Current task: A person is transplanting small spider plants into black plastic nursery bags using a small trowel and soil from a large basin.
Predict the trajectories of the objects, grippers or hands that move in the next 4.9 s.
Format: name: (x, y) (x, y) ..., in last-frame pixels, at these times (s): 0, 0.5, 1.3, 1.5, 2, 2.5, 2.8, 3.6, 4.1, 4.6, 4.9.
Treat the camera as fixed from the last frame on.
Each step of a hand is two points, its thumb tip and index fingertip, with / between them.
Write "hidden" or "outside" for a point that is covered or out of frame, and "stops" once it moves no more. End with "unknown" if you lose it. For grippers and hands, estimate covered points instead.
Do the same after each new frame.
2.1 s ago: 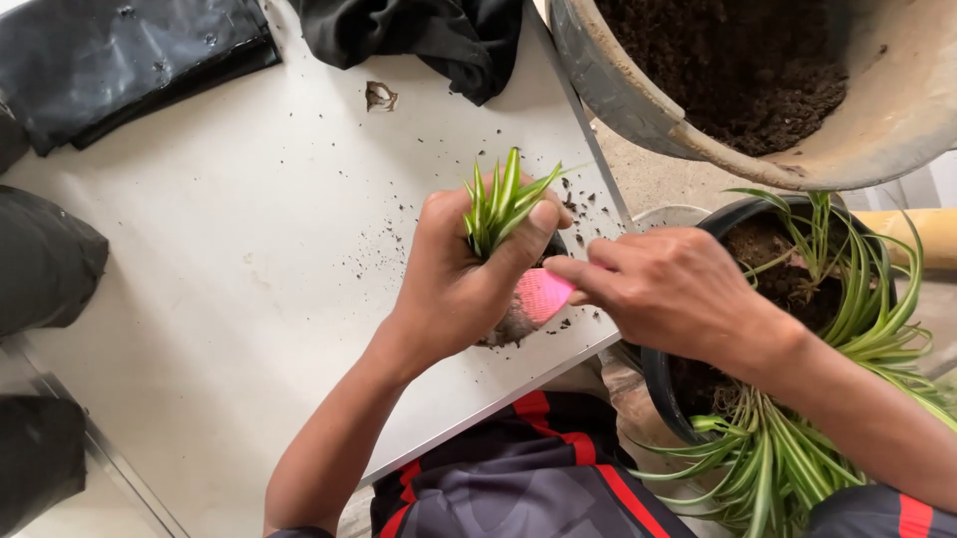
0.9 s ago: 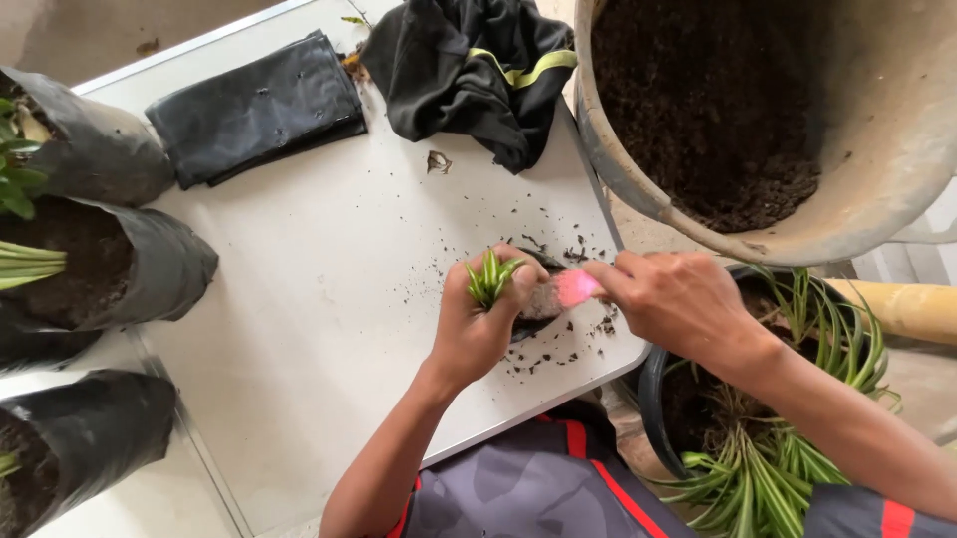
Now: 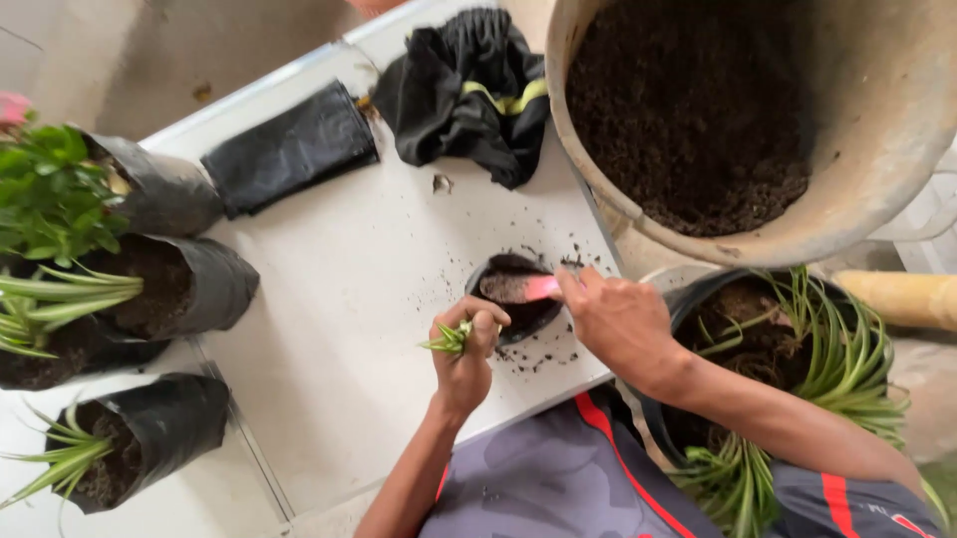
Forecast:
pink plastic trowel: (549, 285) (559, 296) (578, 316) (567, 309) (539, 268) (572, 310) (596, 302) (739, 189) (752, 189) stops
small spider plant: (452, 339) (453, 337) (476, 289) (484, 280) (452, 335) (481, 278) (473, 264) (516, 296) (503, 309) (517, 292) (513, 295)
small black nursery bag: (513, 296) (513, 296) (513, 296) (513, 296) (513, 296) (513, 296) (513, 296) (519, 298) (526, 296) (530, 299) (533, 310)
left hand: (482, 311)/(508, 326) (480, 306)/(505, 320) (502, 270)/(523, 285) (508, 263)/(528, 281) (476, 301)/(504, 314) (502, 256)/(529, 272) (498, 248)/(526, 263) (549, 322)/(524, 271) (508, 340)/(505, 289) (518, 305)/(521, 294) (517, 315)/(520, 300)
right hand: (563, 294)/(575, 295) (551, 299)/(572, 299) (576, 318)/(584, 311) (570, 314)/(574, 305) (540, 267)/(562, 280) (584, 312)/(589, 310) (593, 305)/(598, 295) (719, 191)/(743, 161) (521, 355)/(521, 342) (502, 356)/(517, 353) (535, 338)/(545, 335)

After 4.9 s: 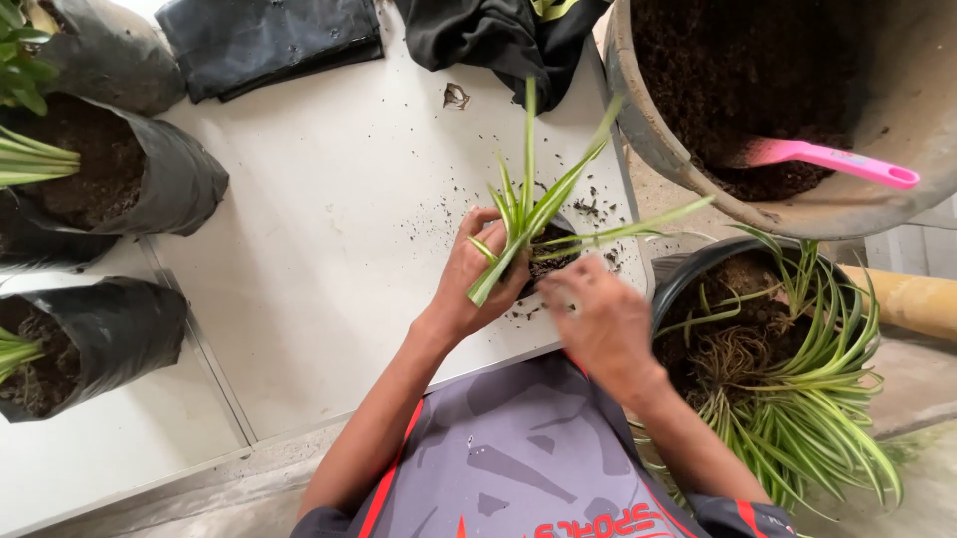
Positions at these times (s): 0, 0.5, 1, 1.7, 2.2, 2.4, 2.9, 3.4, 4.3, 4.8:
small spider plant: (523, 235) (553, 249) (532, 238) (555, 250) (565, 272) (565, 255) (551, 260) (554, 244) (565, 292) (562, 262)
small black nursery bag: (541, 254) (516, 238) (522, 252) (507, 246) (509, 246) (510, 251) (506, 250) (509, 244) (519, 235) (527, 244)
left hand: (525, 257)/(531, 241) (540, 283)/(540, 222) (544, 251)/(537, 212) (564, 312)/(536, 222) (474, 249)/(468, 248) (462, 240)/(461, 243) (477, 252)/(470, 227) (513, 261)/(510, 246) (549, 270)/(537, 261) (568, 259)/(596, 238)
right hand: (542, 284)/(553, 282) (543, 268)/(542, 244) (602, 272)/(606, 238) (517, 261)/(517, 249) (499, 256)/(508, 257) (512, 253)/(515, 258) (515, 262)/(514, 259) (522, 258)/(510, 251) (513, 266)/(531, 281) (803, 155)/(843, 117)

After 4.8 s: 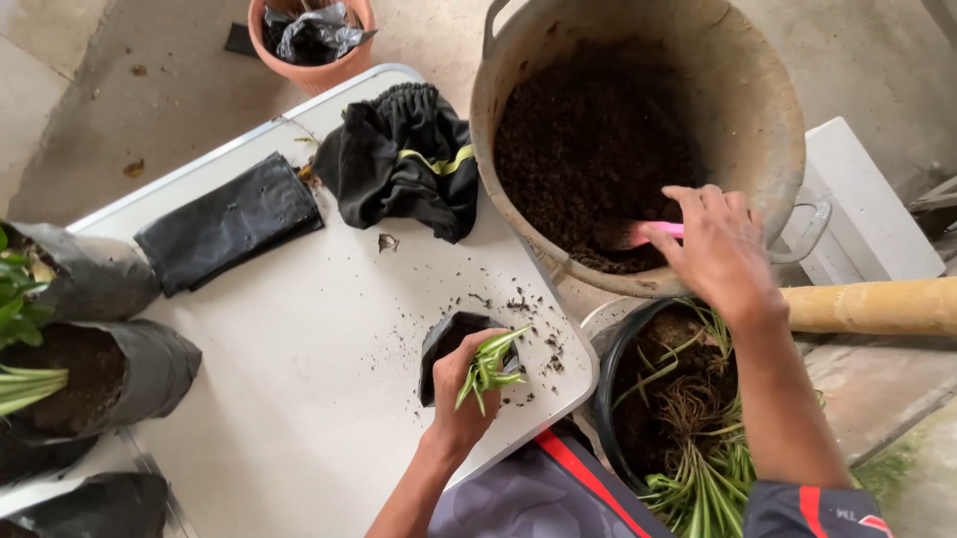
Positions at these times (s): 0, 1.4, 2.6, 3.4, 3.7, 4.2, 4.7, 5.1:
pink plastic trowel: (658, 230) (664, 151) (679, 219) (635, 117) (618, 148) (666, 133) (641, 165) (626, 221)
small spider plant: (484, 363) (464, 377) (449, 378) (451, 383) (455, 383) (453, 377) (446, 357) (433, 385)
left hand: (492, 359)/(505, 337) (480, 353)/(495, 342) (477, 349)/(485, 341) (480, 356)/(490, 347) (484, 357)/(494, 348) (484, 349)/(492, 343) (474, 332)/(488, 328) (466, 348)/(479, 347)
right hand: (642, 238)/(664, 204) (676, 152)/(676, 167) (698, 214)/(693, 227) (672, 133)/(643, 111) (633, 147)/(616, 129) (677, 137)/(668, 116) (641, 166)/(635, 142) (614, 229)/(601, 201)

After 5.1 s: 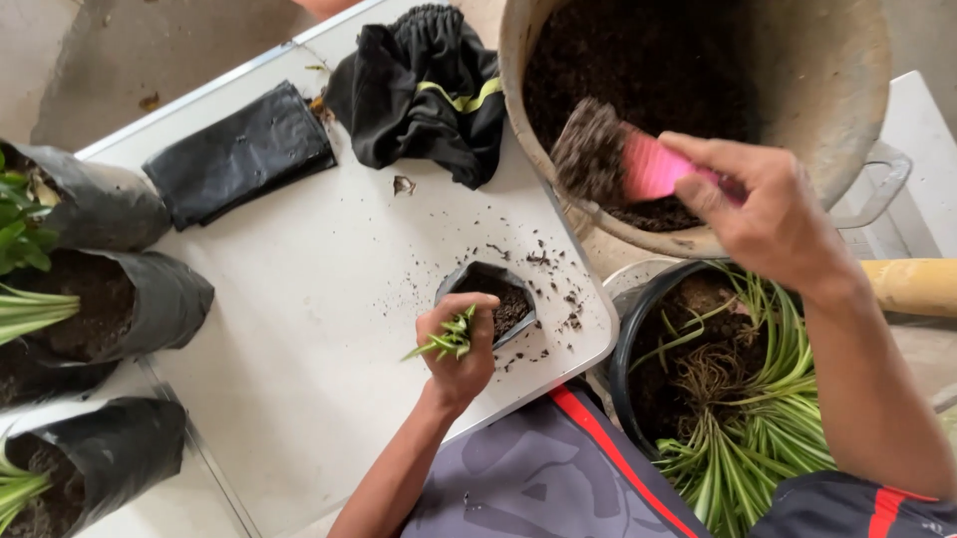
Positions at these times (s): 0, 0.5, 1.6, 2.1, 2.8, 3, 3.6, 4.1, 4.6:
pink plastic trowel: (676, 170) (568, 290) (533, 301) (519, 317) (516, 301) (507, 305) (513, 311) (530, 284) (521, 300)
small spider plant: (452, 336) (458, 381) (459, 380) (456, 380) (455, 382) (452, 385) stops
left hand: (489, 301)/(503, 300) (481, 348)/(496, 363) (482, 345)/(498, 361) (479, 354)/(491, 361) (478, 348)/(491, 359) stops
right hand: (665, 177)/(653, 144) (563, 306)/(557, 270) (556, 318)/(552, 311) (563, 344)/(540, 322) (583, 329)/(526, 291) (565, 323)/(513, 294) (560, 340)/(518, 313) (561, 313)/(535, 278) (553, 321)/(530, 292)

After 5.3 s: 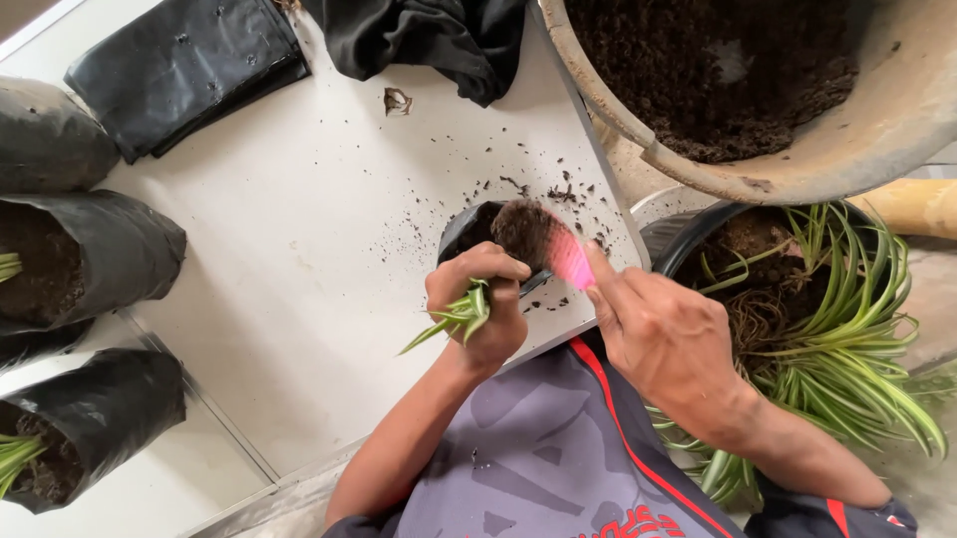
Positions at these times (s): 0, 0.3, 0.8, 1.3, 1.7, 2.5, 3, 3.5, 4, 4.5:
pink plastic trowel: (577, 271) (565, 272) (541, 249) (543, 245) (555, 243) (574, 250) (590, 276) (573, 291) (568, 292) (565, 283)
small spider plant: (465, 312) (454, 311) (438, 309) (443, 304) (444, 301) (459, 301) (488, 269) (470, 261) (475, 255) (461, 246)
left hand: (504, 262)/(530, 279) (495, 262)/(513, 276) (483, 269)/(501, 285) (493, 262)/(509, 278) (489, 260)/(505, 277) (502, 259)/(522, 269) (411, 270)/(448, 228) (350, 167)/(429, 176) (503, 197)/(484, 204) (495, 199)/(493, 204)
right hand: (588, 288)/(584, 261) (605, 290)/(568, 248) (568, 268)/(559, 251) (565, 251)/(566, 243) (607, 267)/(573, 236) (590, 246)/(601, 253) (601, 293)/(604, 268) (583, 315)/(585, 279) (618, 328)/(580, 274) (614, 319)/(577, 264)

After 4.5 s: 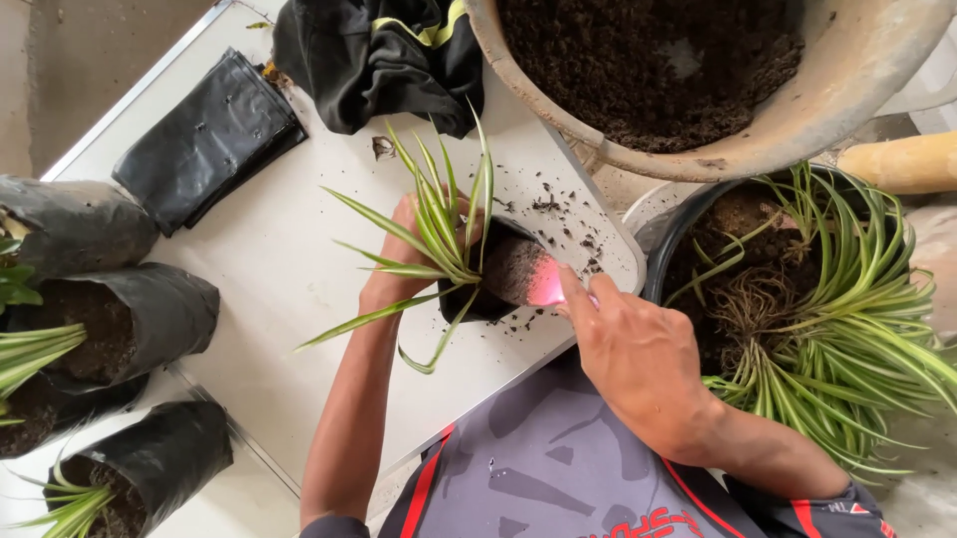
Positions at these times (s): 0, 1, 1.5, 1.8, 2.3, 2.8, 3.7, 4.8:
pink plastic trowel: (553, 284) (527, 259) (541, 257) (540, 268) (547, 286) (522, 268) (534, 265) (525, 261)
small spider plant: (453, 265) (458, 271) (466, 272) (473, 271) (473, 272) (481, 288) (499, 298) (514, 288)
small black nursery bag: (490, 272) (483, 287) (478, 287) (477, 283) (480, 282) (484, 273) (489, 290) (490, 296)
left hand: (479, 218)/(479, 223) (484, 225)/(486, 216) (493, 219)/(493, 217) (497, 216)/(494, 222) (494, 214)/(497, 210) (457, 253)/(461, 254) (483, 220)/(499, 221) (479, 228)/(481, 218)
right hand: (604, 312)/(561, 265) (552, 267)/(560, 270) (552, 271)/(568, 261) (559, 294)/(565, 264) (567, 311)/(567, 278) (541, 296)/(536, 259) (563, 286)/(561, 272) (558, 279)/(558, 281)

